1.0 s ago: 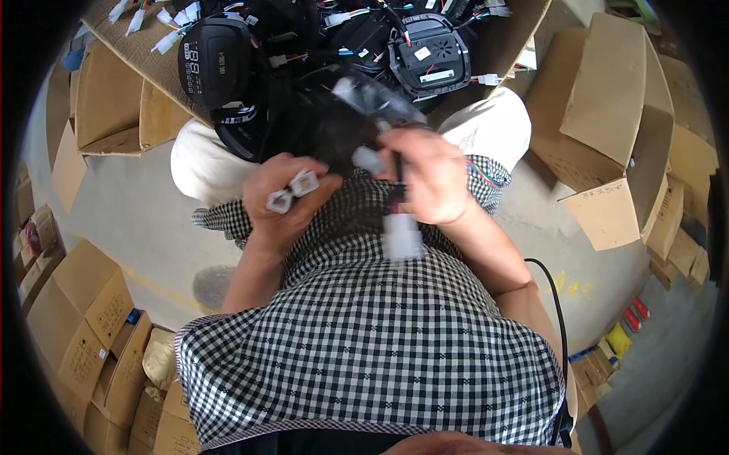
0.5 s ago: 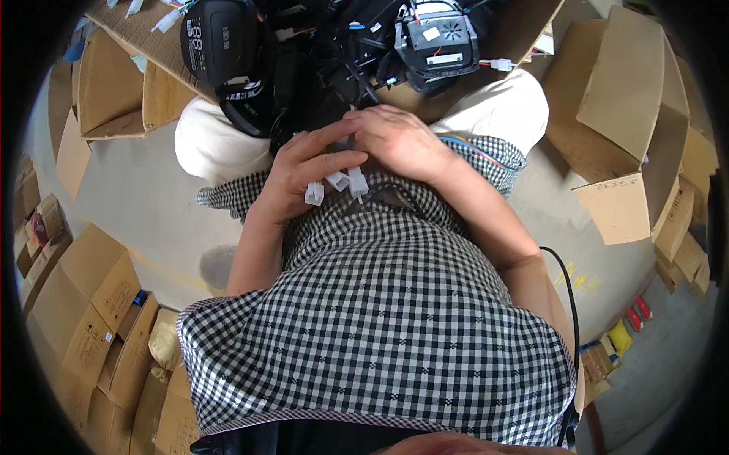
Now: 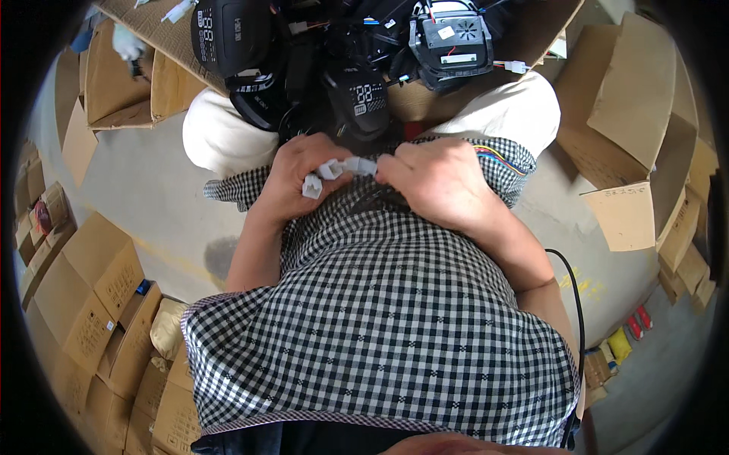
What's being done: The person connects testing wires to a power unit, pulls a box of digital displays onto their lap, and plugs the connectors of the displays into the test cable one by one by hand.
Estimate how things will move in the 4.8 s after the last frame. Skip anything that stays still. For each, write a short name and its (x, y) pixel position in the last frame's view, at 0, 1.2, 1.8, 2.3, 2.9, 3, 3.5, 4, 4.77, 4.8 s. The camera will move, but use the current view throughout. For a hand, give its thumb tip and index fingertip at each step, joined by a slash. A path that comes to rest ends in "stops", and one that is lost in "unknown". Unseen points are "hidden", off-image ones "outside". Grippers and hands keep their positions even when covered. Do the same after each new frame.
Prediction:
test cable with coloured wires and white plug: (478, 150) (463, 121) (482, 147) (471, 159) (454, 64) (456, 44) (453, 154) (395, 146) (478, 180) (479, 178)
bunch of black displays with white connectors: (308, 119) (317, 94) (312, 105) (314, 107) (318, 98) (318, 97) (309, 99) (302, 109) stops
black digital display with white connector: (358, 102) (356, 74) (358, 91) (348, 99) (354, 92) (355, 90) hidden hidden hidden hidden
black digital display with white connector: (451, 45) (396, 79) (397, 103) (396, 116) (401, 115) (400, 117) hidden hidden hidden hidden
black digital display with white connector: hidden (455, 66) (455, 66) (455, 66) (455, 66) (455, 66) (380, 79) (376, 87) stops
left hand: (348, 178)/(351, 158) (371, 144)/(381, 119) (354, 154)/(364, 125) (341, 175)/(356, 149) (345, 159)/(334, 146) (347, 158)/(334, 148) (350, 154)/(347, 133) (347, 164)/(348, 147) stops
right hand: (398, 174)/(396, 170) (380, 135)/(380, 125) (386, 154)/(394, 155) (371, 172)/(381, 175) (453, 69)/(451, 75) (460, 53)/(457, 56) (364, 150)/(365, 142) (401, 160)/(406, 164) (389, 149)/(392, 170) (386, 155)/(389, 176)

